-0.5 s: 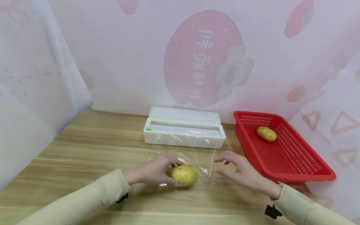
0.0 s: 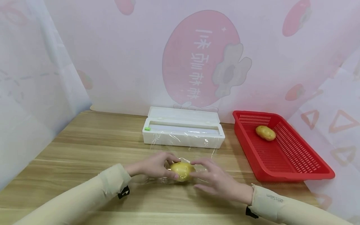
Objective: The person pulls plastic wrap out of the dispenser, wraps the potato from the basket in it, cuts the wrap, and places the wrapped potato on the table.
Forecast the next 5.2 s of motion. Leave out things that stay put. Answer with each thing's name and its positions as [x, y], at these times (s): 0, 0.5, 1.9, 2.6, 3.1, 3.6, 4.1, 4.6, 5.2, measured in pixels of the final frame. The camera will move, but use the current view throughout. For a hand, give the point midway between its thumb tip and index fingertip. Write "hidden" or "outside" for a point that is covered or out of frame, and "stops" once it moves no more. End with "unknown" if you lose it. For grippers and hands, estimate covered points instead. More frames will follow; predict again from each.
yellow potato: [182, 171] [182, 168] [182, 162] [181, 158] [181, 157] [180, 157] [181, 157] [182, 155] [182, 153]
clear plastic wrap sheet: [183, 159] [183, 157] [183, 154] [182, 150] [182, 150] stops
left hand: [173, 169] [172, 163] [174, 161] [172, 156] [172, 154] [172, 151] [172, 157] [175, 156] [175, 154]
right hand: [185, 179] [182, 170] [180, 158] [178, 156] [176, 157] [176, 157] [177, 156] [180, 153] [180, 151]

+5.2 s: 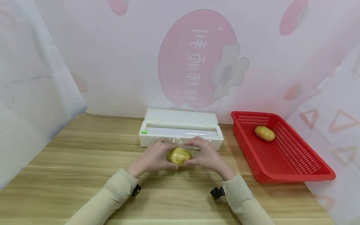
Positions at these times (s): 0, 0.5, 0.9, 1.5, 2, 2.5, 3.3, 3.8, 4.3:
yellow potato: [179, 156] [180, 155] [180, 153] [182, 150] [181, 151] [181, 150] [180, 148] stops
left hand: [172, 157] [172, 154] [170, 150] [172, 149] [172, 152] [172, 151] [171, 149] stops

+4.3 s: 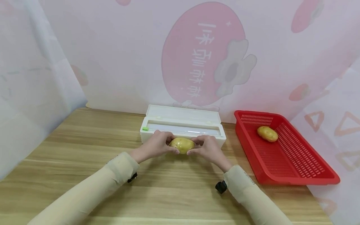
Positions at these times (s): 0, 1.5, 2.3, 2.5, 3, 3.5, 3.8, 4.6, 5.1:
yellow potato: [182, 146] [178, 150] [179, 153] stops
clear plastic wrap sheet: [182, 144] [176, 147] [174, 153] stops
left hand: [172, 147] [167, 153] [153, 131] [150, 130] [148, 131] [148, 133] stops
right hand: [182, 147] [181, 151] [182, 153] [183, 151] [175, 148] [155, 132] [146, 128] [140, 129] [142, 130]

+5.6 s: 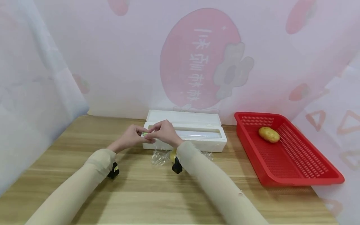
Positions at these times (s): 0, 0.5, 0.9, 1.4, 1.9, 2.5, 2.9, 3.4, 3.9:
green cutter slider: [146, 134] [148, 134] [153, 134] [155, 135] [155, 135] [157, 135] stops
right hand: [141, 135] [145, 136] [150, 136] [151, 136] [152, 136] [153, 136] stops

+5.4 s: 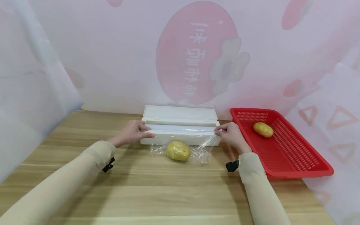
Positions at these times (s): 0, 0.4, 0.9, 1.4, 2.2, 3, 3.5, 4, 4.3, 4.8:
yellow potato: [178, 151] [178, 151] [178, 151] [178, 151] [178, 151] [178, 151] [178, 151] [178, 151] [180, 159] [179, 154]
clear plastic wrap sheet: [180, 150] [180, 150] [180, 150] [180, 150] [181, 152] [181, 155] [180, 155] [180, 157] [180, 158] [179, 153]
left hand: [147, 134] [147, 134] [147, 132] [148, 134] [148, 138] [146, 142] [148, 150] [150, 158] [150, 160] [150, 157]
right hand: [207, 131] [211, 131] [213, 136] [206, 134] [207, 138] [208, 145] [207, 154] [205, 158] [203, 157] [200, 155]

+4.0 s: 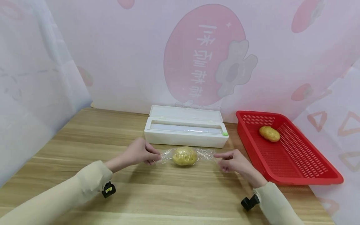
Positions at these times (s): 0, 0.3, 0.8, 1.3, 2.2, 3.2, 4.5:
clear plastic wrap sheet: [185, 156] [185, 157] [184, 154] [184, 153] [184, 153] [186, 149] [185, 163]
left hand: [155, 157] [155, 159] [155, 156] [156, 157] [155, 157] [174, 146] [175, 151]
right hand: [209, 159] [207, 158] [204, 156] [204, 157] [206, 158] [189, 142] [177, 151]

